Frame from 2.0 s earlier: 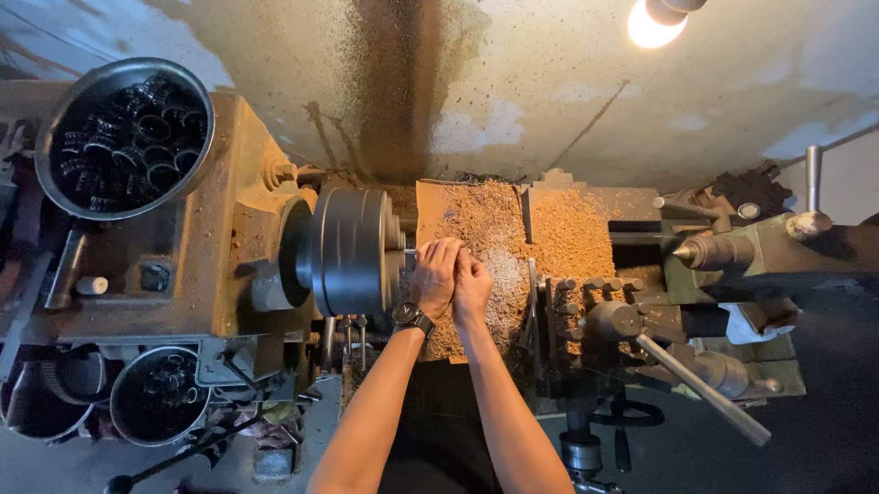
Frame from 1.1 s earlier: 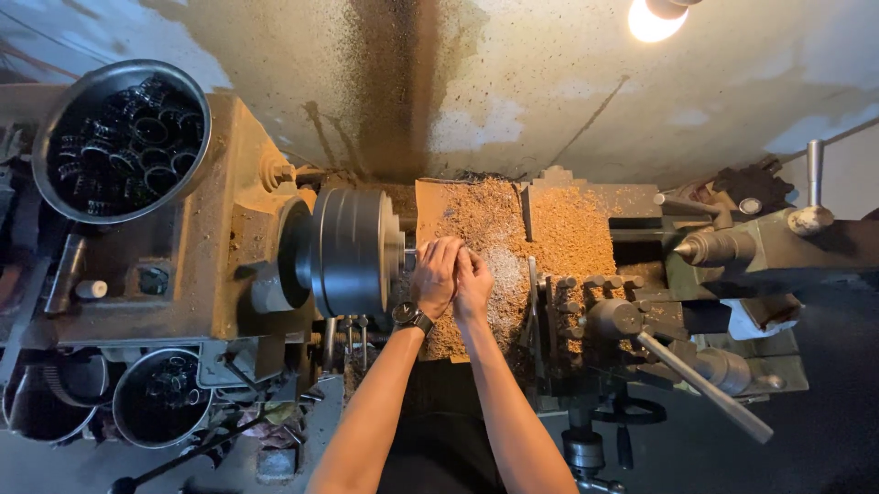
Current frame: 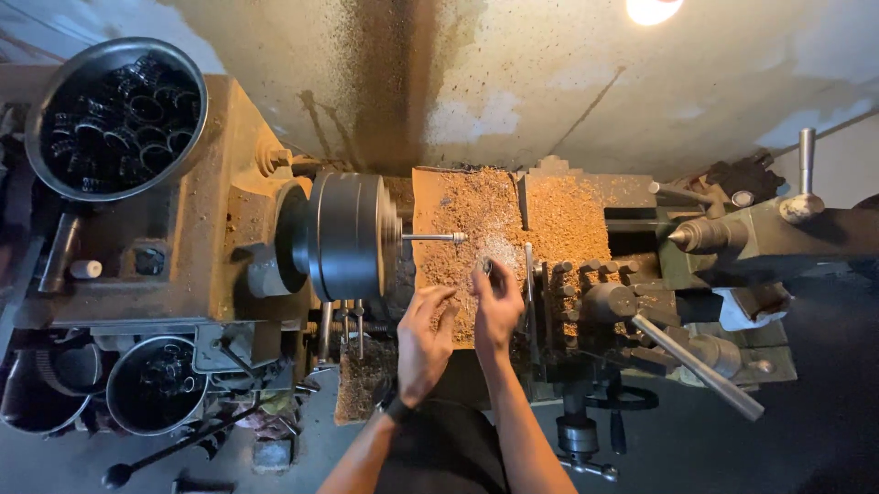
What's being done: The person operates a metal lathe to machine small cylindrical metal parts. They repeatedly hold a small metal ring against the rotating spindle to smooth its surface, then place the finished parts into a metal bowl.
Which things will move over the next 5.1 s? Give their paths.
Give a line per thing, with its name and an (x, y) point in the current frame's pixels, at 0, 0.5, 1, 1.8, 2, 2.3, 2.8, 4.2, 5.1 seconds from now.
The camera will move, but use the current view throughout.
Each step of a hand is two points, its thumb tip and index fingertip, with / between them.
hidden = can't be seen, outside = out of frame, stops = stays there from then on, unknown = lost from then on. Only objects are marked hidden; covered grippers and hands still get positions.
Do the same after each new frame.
small metal ring: (494, 277) (478, 306) (470, 312) (165, 403) hidden hidden hidden hidden hidden
small metal ring: hidden hidden hidden hidden hidden hidden hidden (480, 307) (470, 236)
left hand: (457, 307)/(453, 287) (460, 316)/(463, 303) (456, 330)/(456, 319) (170, 395)/(144, 401) (61, 444)/(36, 446) (12, 275)/outside (122, 110)/(125, 99) (482, 320)/(475, 281) (468, 239)/(471, 222)
right hand: (477, 271)/(486, 259) (468, 319)/(488, 292) (480, 328)/(510, 290) (540, 271)/(546, 262) (547, 271)/(545, 263) (523, 287)/(512, 285) unknown

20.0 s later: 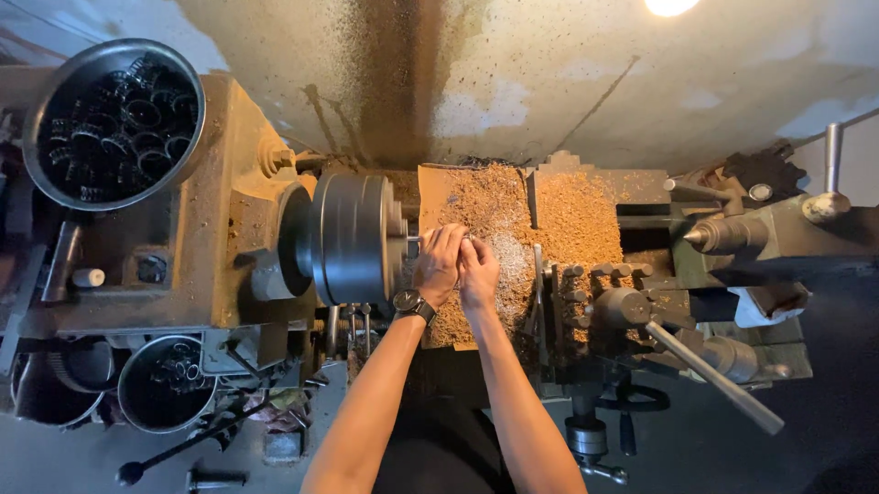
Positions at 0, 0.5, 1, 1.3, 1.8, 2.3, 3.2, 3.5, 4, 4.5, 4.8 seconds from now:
small metal ring: (467, 237) (466, 239) (468, 240) (467, 238) (465, 239) (467, 239) (481, 294) (474, 299) (475, 280) (467, 242) (466, 237)
left hand: (461, 244)/(464, 227) (462, 245)/(464, 227) (462, 246)/(464, 229) (461, 243)/(463, 227) (459, 244)/(460, 227) (462, 243)/(463, 227) (453, 298)/(473, 301) (454, 294)/(477, 297) (464, 288)/(466, 271) (464, 247)/(464, 230) (460, 243)/(461, 227)
right hand: (468, 239)/(462, 237) (469, 241)/(464, 237) (467, 241)/(461, 240) (466, 241)/(460, 241) (466, 241)/(463, 239) (467, 240)/(466, 235) (472, 301)/(488, 281) (468, 308)/(480, 284) (485, 276)/(481, 267) (469, 245)/(465, 238) (464, 238)/(459, 239)

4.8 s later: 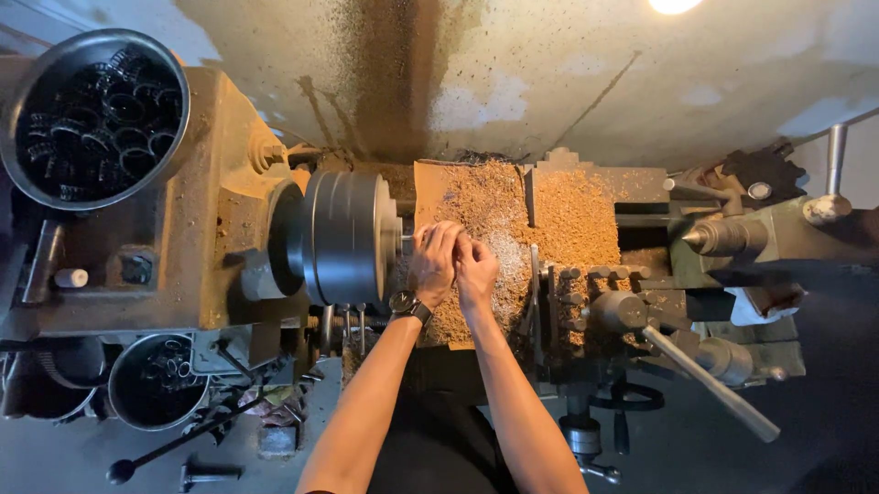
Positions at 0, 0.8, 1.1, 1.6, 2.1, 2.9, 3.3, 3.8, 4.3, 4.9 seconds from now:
small metal ring: (464, 236) (459, 237) (461, 239) (464, 238) (464, 237) (466, 238) (465, 237) (507, 263) (474, 329) (111, 426)
left hand: (458, 244)/(459, 227) (456, 242)/(457, 223) (457, 244)/(458, 226) (459, 244)/(459, 227) (457, 240)/(459, 224) (459, 244)/(461, 226) (458, 243)/(460, 226) (460, 317)/(459, 289) (456, 341)/(457, 326) (140, 426)/(130, 427)
right hand: (463, 238)/(457, 238) (462, 237)/(456, 240) (463, 239)/(456, 238) (465, 238)/(458, 240) (465, 237)/(457, 240) (466, 239)/(460, 240) (464, 238)/(457, 238) (490, 251)/(488, 251) (468, 338)/(488, 310) (538, 292)/(539, 292)

